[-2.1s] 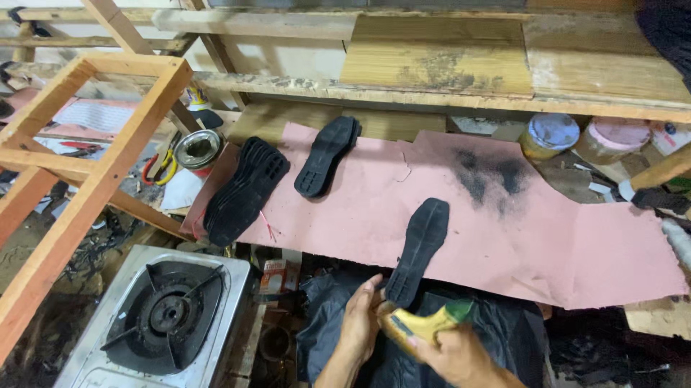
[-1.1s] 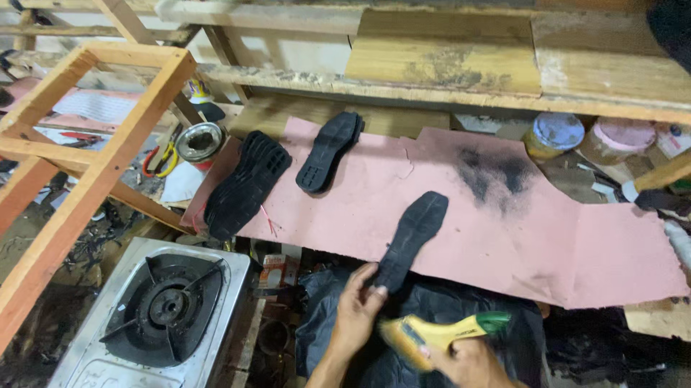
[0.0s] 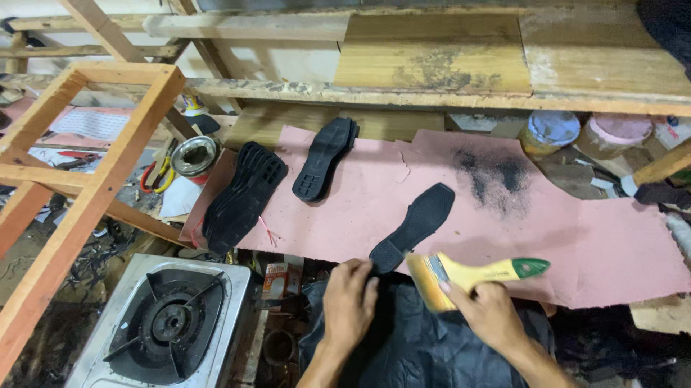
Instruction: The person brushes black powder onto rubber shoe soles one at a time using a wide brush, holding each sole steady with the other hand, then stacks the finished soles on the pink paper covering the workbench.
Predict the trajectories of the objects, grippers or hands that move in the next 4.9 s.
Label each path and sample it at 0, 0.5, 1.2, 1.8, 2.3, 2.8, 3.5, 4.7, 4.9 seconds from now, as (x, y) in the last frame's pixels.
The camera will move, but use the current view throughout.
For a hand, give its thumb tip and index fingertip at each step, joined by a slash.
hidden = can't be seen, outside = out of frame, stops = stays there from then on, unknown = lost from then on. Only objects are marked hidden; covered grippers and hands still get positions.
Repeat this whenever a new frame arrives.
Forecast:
wide brush with yellow and green handle: (466, 276) (442, 194) (423, 321) (402, 210) (482, 201) (482, 198) (481, 203) (409, 246) (417, 209)
black rubber shoe sole: (411, 228) (409, 231) (422, 221) (379, 262) (369, 167) (327, 159) stops
black rubber shoe sole: (246, 203) (246, 203) (246, 203) (246, 203) (246, 203) (246, 203) (242, 192) (390, 249) (395, 265)
left hand: (374, 281)/(366, 260) (376, 277)/(375, 253) (385, 258)/(382, 242) (350, 295)/(347, 271) (318, 197)/(319, 182) (295, 183)/(290, 178) (280, 188)/(277, 177) (372, 297)/(364, 285) (370, 302)/(364, 289)
right hand: (446, 292)/(458, 302) (434, 202)/(431, 186) (427, 336)/(429, 315) (399, 221)/(402, 229) (460, 204)/(463, 210) (461, 200)/(462, 206) (460, 207)/(464, 213) (405, 256)/(408, 248) (416, 221)/(418, 219)

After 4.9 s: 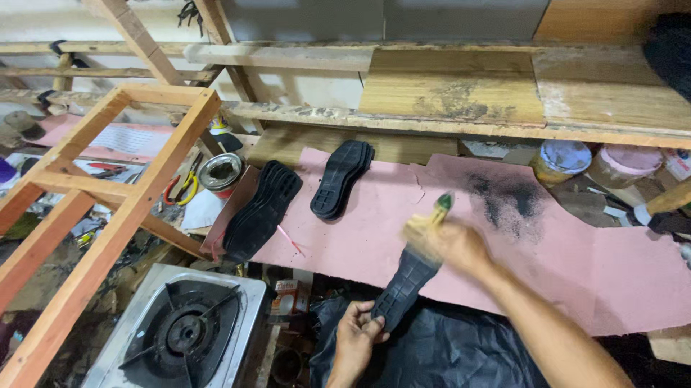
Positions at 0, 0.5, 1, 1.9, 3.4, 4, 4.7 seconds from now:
wide brush with yellow and green handle: (428, 226) (429, 310) (444, 291) (444, 316) (482, 342) (449, 257) (490, 222)
black rubber shoe sole: (406, 280) (416, 271) (416, 268) (417, 270) (439, 269) (434, 270) (439, 274)
left hand: (380, 316)/(375, 304) (384, 319)/(382, 300) (386, 325)/(384, 306) (362, 311)/(383, 309) (396, 310)/(384, 287) (397, 303)/(395, 293) (401, 302)/(403, 293)
right hand: (427, 238)/(429, 236) (419, 311)/(425, 301) (425, 318)/(438, 320) (426, 339)/(435, 338) (466, 356)/(472, 346) (443, 267)/(448, 264) (483, 235)/(487, 231)

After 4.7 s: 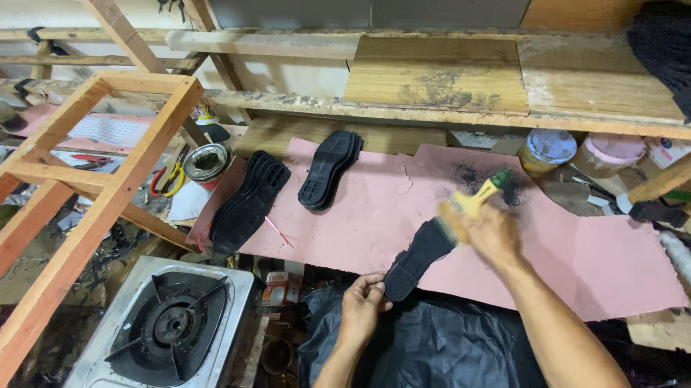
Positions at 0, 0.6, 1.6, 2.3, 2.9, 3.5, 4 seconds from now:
wide brush with yellow and green handle: (470, 205) (501, 212) (496, 216) (494, 214) (493, 218) (495, 221) (431, 184)
black rubber shoe sole: (420, 257) (403, 261) (342, 180) (328, 172) stops
black rubber shoe sole: (249, 205) (249, 205) (249, 205) (244, 199) (259, 187) (386, 258) (390, 262)
left hand: (382, 283)/(385, 275) (365, 283)/(369, 270) (322, 199)/(322, 182) (280, 178)/(273, 163) (267, 185)/(256, 161) (357, 296)/(353, 287) (359, 304)/(356, 293)
right hand: (462, 218)/(468, 214) (475, 220)/(477, 220) (473, 219)/(482, 227) (472, 217)/(478, 223) (471, 220)/(477, 225) (472, 225)/(481, 235) (426, 198)/(433, 204)

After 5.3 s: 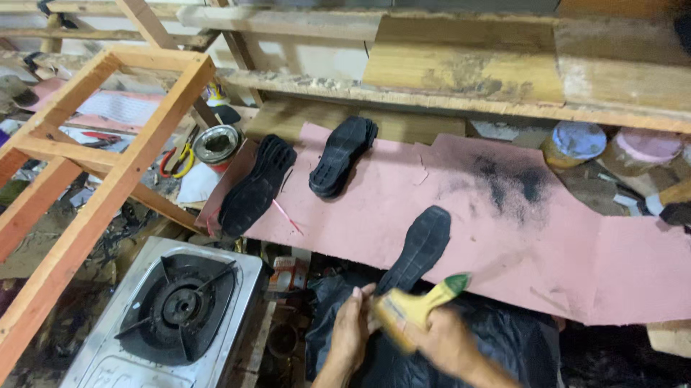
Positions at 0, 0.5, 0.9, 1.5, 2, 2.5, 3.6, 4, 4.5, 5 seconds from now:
wide brush with yellow and green handle: (417, 307) (415, 315) (431, 299) (454, 330) (455, 277) (425, 246) (470, 194) (399, 273) (475, 179) (505, 198)
black rubber shoe sole: (416, 257) (417, 255) (420, 250) (424, 240) (422, 242) (426, 241) (423, 243) (410, 241) (403, 253) (353, 146)
left hand: (357, 290)/(375, 286) (350, 287)/(376, 282) (348, 287)/(379, 285) (391, 287)/(390, 267) (379, 284)/(372, 270) (376, 275)/(379, 271) (400, 298)/(403, 273) (368, 292)/(375, 280) (365, 296)/(366, 278) (323, 172)/(324, 159)
right hand: (404, 313)/(413, 309) (404, 313)/(413, 303) (408, 310)/(412, 302) (437, 340)/(441, 320) (437, 293)/(442, 291) (413, 256)/(422, 253) (453, 204)/(476, 219) (391, 285)/(392, 276) (456, 186)/(464, 193) (479, 200)/(482, 213)

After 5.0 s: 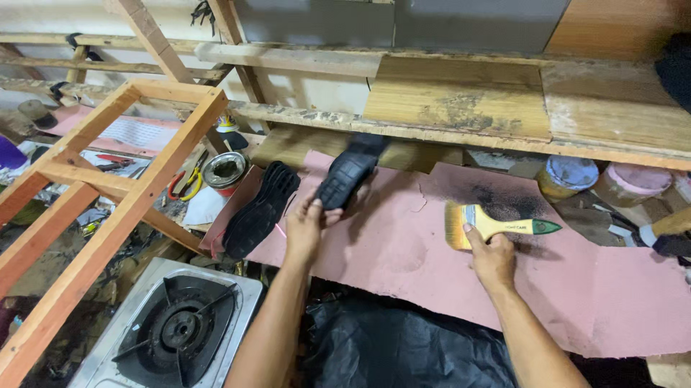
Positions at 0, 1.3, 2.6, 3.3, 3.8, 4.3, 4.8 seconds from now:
wide brush with yellow and green handle: (491, 226) (487, 229) (505, 231) (433, 326) (465, 328) (436, 353) (426, 369)
black rubber shoe sole: (349, 174) (338, 187) stops
black rubber shoe sole: (261, 211) (257, 211) (403, 293) (426, 287) (431, 287) (430, 293) (427, 297)
left hand: (318, 198)/(320, 185) (287, 193)/(290, 177) (361, 321)/(359, 312) (386, 340)/(387, 322) (385, 341)/(392, 325) (366, 332)/(388, 324) (362, 330)/(387, 321)
right hand: (467, 228)/(470, 240) (464, 231)/(469, 241) (478, 236)/(480, 234) (434, 309)/(441, 304) (442, 347)/(455, 362) (416, 368)/(421, 364) (415, 370)/(422, 353)

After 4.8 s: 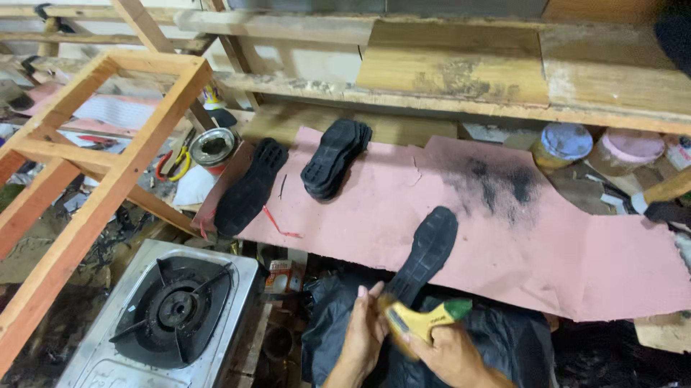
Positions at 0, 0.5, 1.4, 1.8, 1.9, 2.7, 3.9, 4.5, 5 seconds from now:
wide brush with yellow and green handle: (421, 322) (417, 262) (508, 250) (437, 255) (411, 256) (396, 285) (471, 202) (383, 251) (410, 285)
black rubber shoe sole: (422, 258) (421, 252) (420, 240) (399, 248) (400, 246) (400, 247) (393, 247) (385, 246) (393, 250)
left hand: (359, 289)/(384, 283) (386, 292)/(384, 277) (401, 288)/(395, 269) (368, 286)/(374, 280) (369, 285)/(373, 278) (343, 275)/(369, 273) (367, 275)/(365, 263) (357, 289)/(366, 280) (361, 294)/(367, 282)
right hand: (411, 323)/(418, 308) (416, 278)/(429, 277) (482, 261)/(486, 267) (428, 265)/(437, 272) (411, 265)/(421, 267) (385, 309)/(390, 300) (445, 215)/(449, 218) (386, 256)/(395, 254) (400, 304)/(401, 298)

